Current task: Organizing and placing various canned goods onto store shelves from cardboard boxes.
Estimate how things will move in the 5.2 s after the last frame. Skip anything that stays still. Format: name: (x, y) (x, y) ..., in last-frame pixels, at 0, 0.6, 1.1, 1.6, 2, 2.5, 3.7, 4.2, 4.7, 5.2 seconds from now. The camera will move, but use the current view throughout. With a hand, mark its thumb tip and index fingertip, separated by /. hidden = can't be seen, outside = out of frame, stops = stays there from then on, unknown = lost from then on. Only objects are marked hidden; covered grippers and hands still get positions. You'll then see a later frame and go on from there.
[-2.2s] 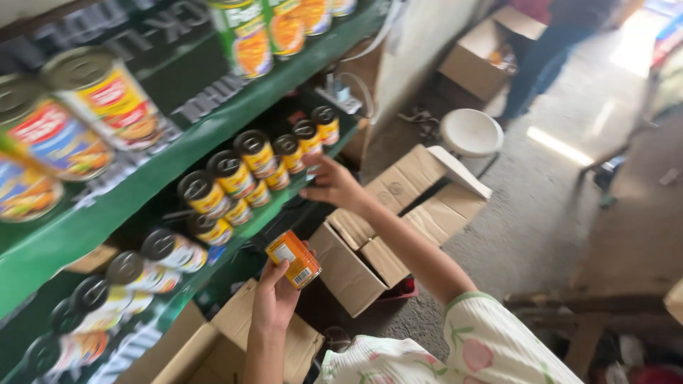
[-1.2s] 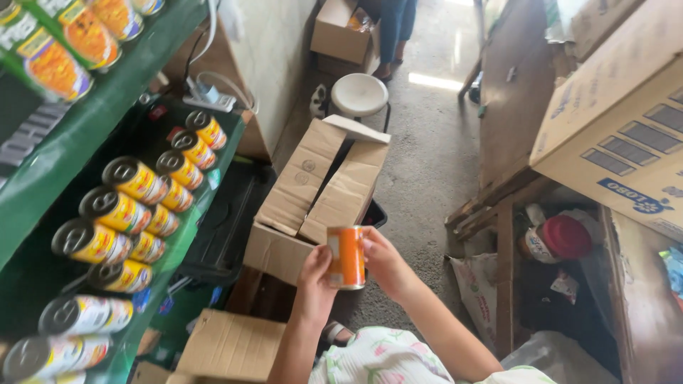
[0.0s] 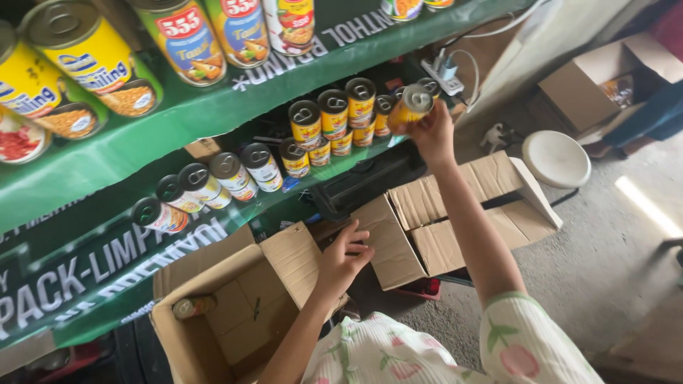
yellow-orange Wow Ulam can: (410, 109) (377, 91) (349, 89) (349, 89) (349, 89) (349, 89) (349, 89) (349, 89) (349, 89) hidden
green Mega sardines can: hidden hidden hidden (271, 315) (280, 315) (289, 316) (247, 329) (232, 297) (254, 263) (217, 278)
left hand: (373, 249)/(355, 219) (339, 263)/(328, 246) (309, 290)/(298, 277) (248, 362)/(239, 358) outside outside (233, 361)/(225, 356) (242, 311)/(217, 312) (263, 284)/(259, 290) (224, 313)/(181, 315)
right hand: (399, 127)/(415, 103) (376, 111)/(388, 91) (380, 125)/(399, 91) (277, 304)/(265, 301) (302, 322)/(299, 321) (279, 310)/(279, 309) (253, 329)/(239, 314) (233, 284)/(219, 265) (256, 250)/(247, 243) (212, 272)/(206, 255)

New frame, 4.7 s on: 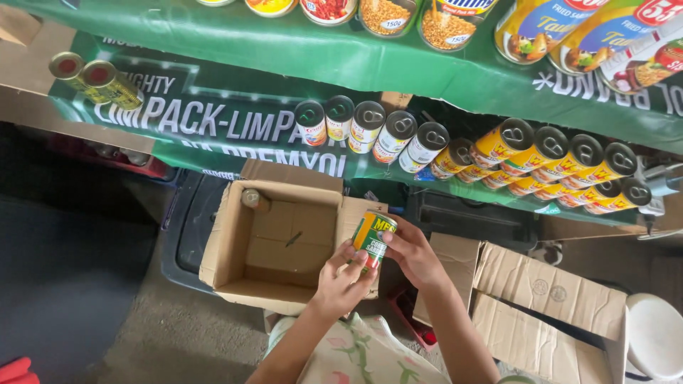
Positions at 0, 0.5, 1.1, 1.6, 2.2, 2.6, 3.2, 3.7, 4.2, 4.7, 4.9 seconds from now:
green Mega sardines can: (374, 238) (331, 222) outside outside outside outside hidden hidden hidden hidden hidden
left hand: (371, 263)/(369, 268) (327, 261)/(302, 238) (127, 266)/(95, 258) (77, 280)/(58, 274) (87, 268)/(71, 260) (127, 259)/(116, 248) (274, 275)/(277, 262) (276, 302)/(276, 289) (265, 261)/(275, 249) (289, 262)/(302, 250) (305, 274)/(319, 264)
right hand: (388, 231)/(375, 215) (338, 219)/(336, 198) outside outside outside (115, 169)/(87, 130) (355, 314)/(378, 301) (329, 353)/(346, 334) (274, 348)/(294, 329) (274, 349)/(291, 344) outside

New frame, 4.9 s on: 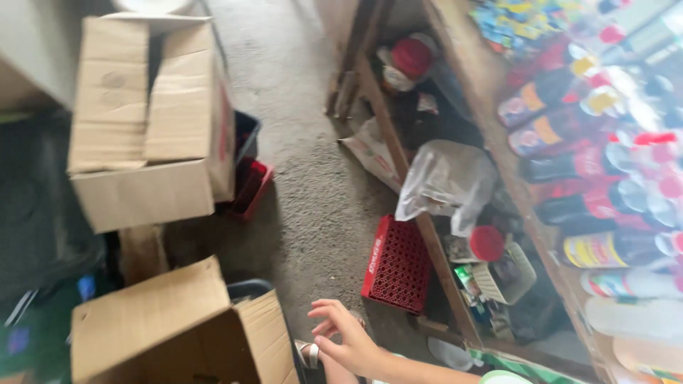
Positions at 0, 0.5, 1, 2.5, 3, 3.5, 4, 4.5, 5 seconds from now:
red-green 555 Hot and Spicy can: hidden hidden hidden hidden hidden outside outside (435, 381) (338, 339)
yellow Wow Ulam Afritada can: hidden hidden hidden hidden hidden hidden (394, 362) (428, 337) (378, 312)
left hand: (255, 363)/(238, 354) (287, 337)/(278, 331) (294, 352)/(286, 344) unknown
right hand: (319, 342)/(311, 318) (386, 310)/(385, 280) (371, 328)/(367, 298) outside outside/(317, 382) outside/(344, 360) (404, 372)/(393, 361) (423, 353)/(419, 317) (373, 328)/(368, 293)

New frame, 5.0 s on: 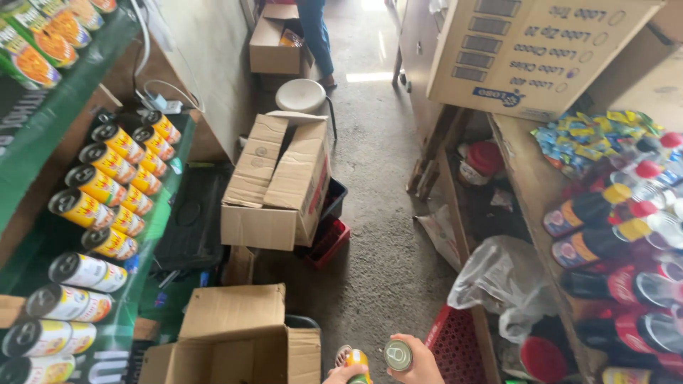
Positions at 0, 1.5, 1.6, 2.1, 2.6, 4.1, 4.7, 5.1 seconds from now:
red-green 555 Hot and Spicy can: (356, 367) (356, 286) (358, 288) (343, 296) (309, 300) (344, 289) (361, 280) (363, 279)
yellow Wow Ulam Afritada can: (398, 356) (392, 281) (394, 281) (384, 273) (346, 265) (380, 266) (397, 258) (402, 255)
left hand: (365, 366)/(364, 368) (373, 290)/(343, 270) (376, 291)/(342, 268) (361, 294)/(341, 277) (326, 297)/(315, 277) (353, 284)/(352, 270) (371, 276)/(368, 264) (372, 276)/(371, 264)
right hand: (390, 369)/(393, 335) (379, 296)/(383, 268) (382, 296)/(385, 267) (378, 291)/(378, 262) (341, 272)/(338, 245) (375, 270)/(368, 248) (392, 261)/(383, 239) (398, 257)/(389, 238)

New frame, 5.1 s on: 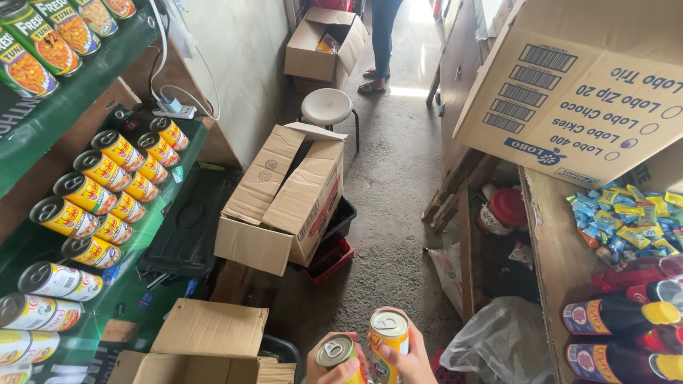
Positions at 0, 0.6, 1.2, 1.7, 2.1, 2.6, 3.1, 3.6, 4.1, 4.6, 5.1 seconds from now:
red-green 555 Hot and Spicy can: (340, 359) (318, 369) (324, 371) (321, 368) (298, 363) (335, 307) (332, 319) (372, 321) (361, 324) (362, 328) (356, 337)
yellow Wow Ulam Afritada can: (388, 342) (383, 287) (388, 296) (401, 280) (416, 242) (397, 299) (410, 306) (426, 307) (428, 301) (422, 304) (414, 309)
left hand: (350, 360)/(354, 340) (325, 365)/(330, 343) (331, 364)/(336, 343) (326, 362)/(332, 340) (304, 348)/(312, 327) (316, 295)/(332, 270) (332, 311)/(358, 285) (355, 314)/(374, 292) (361, 325)/(382, 295) (360, 326)/(384, 303) (354, 336)/(379, 308)
right hand: (382, 348)/(378, 315) (372, 296)/(373, 260) (376, 302)/(376, 271) (389, 284)/(402, 238) (400, 245)/(441, 185) (422, 275)/(391, 262) (426, 290)/(393, 274) (443, 280)/(406, 276) (442, 276)/(409, 273) (433, 277)/(402, 277) (426, 283)/(392, 283)

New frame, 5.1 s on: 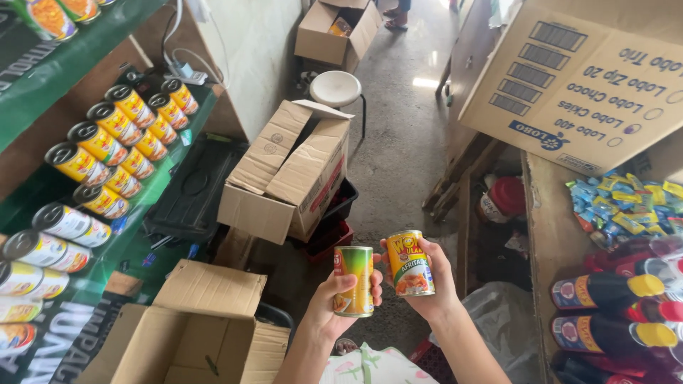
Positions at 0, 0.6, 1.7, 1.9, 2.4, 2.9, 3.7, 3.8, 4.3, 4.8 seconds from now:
red-green 555 Hot and Spicy can: (353, 282) (259, 337) outside outside outside outside outside outside outside outside
yellow Wow Ulam Afritada can: (410, 263) (331, 290) outside outside outside outside (267, 315) (304, 285) (206, 311) (138, 360)
left hand: (352, 278)/(377, 259) (247, 333)/(280, 300) outside outside outside outside outside/(190, 353) outside/(192, 353) outside/(153, 360) outside/(113, 355)
right hand: (424, 239)/(391, 240) (339, 262)/(305, 271) (201, 369)/(192, 360) (227, 364)/(215, 361) (216, 362)/(207, 353) (188, 352)/(172, 355) (243, 328)/(298, 230) (278, 293)/(348, 198) (189, 323)/(200, 259) (114, 370)/(132, 309)

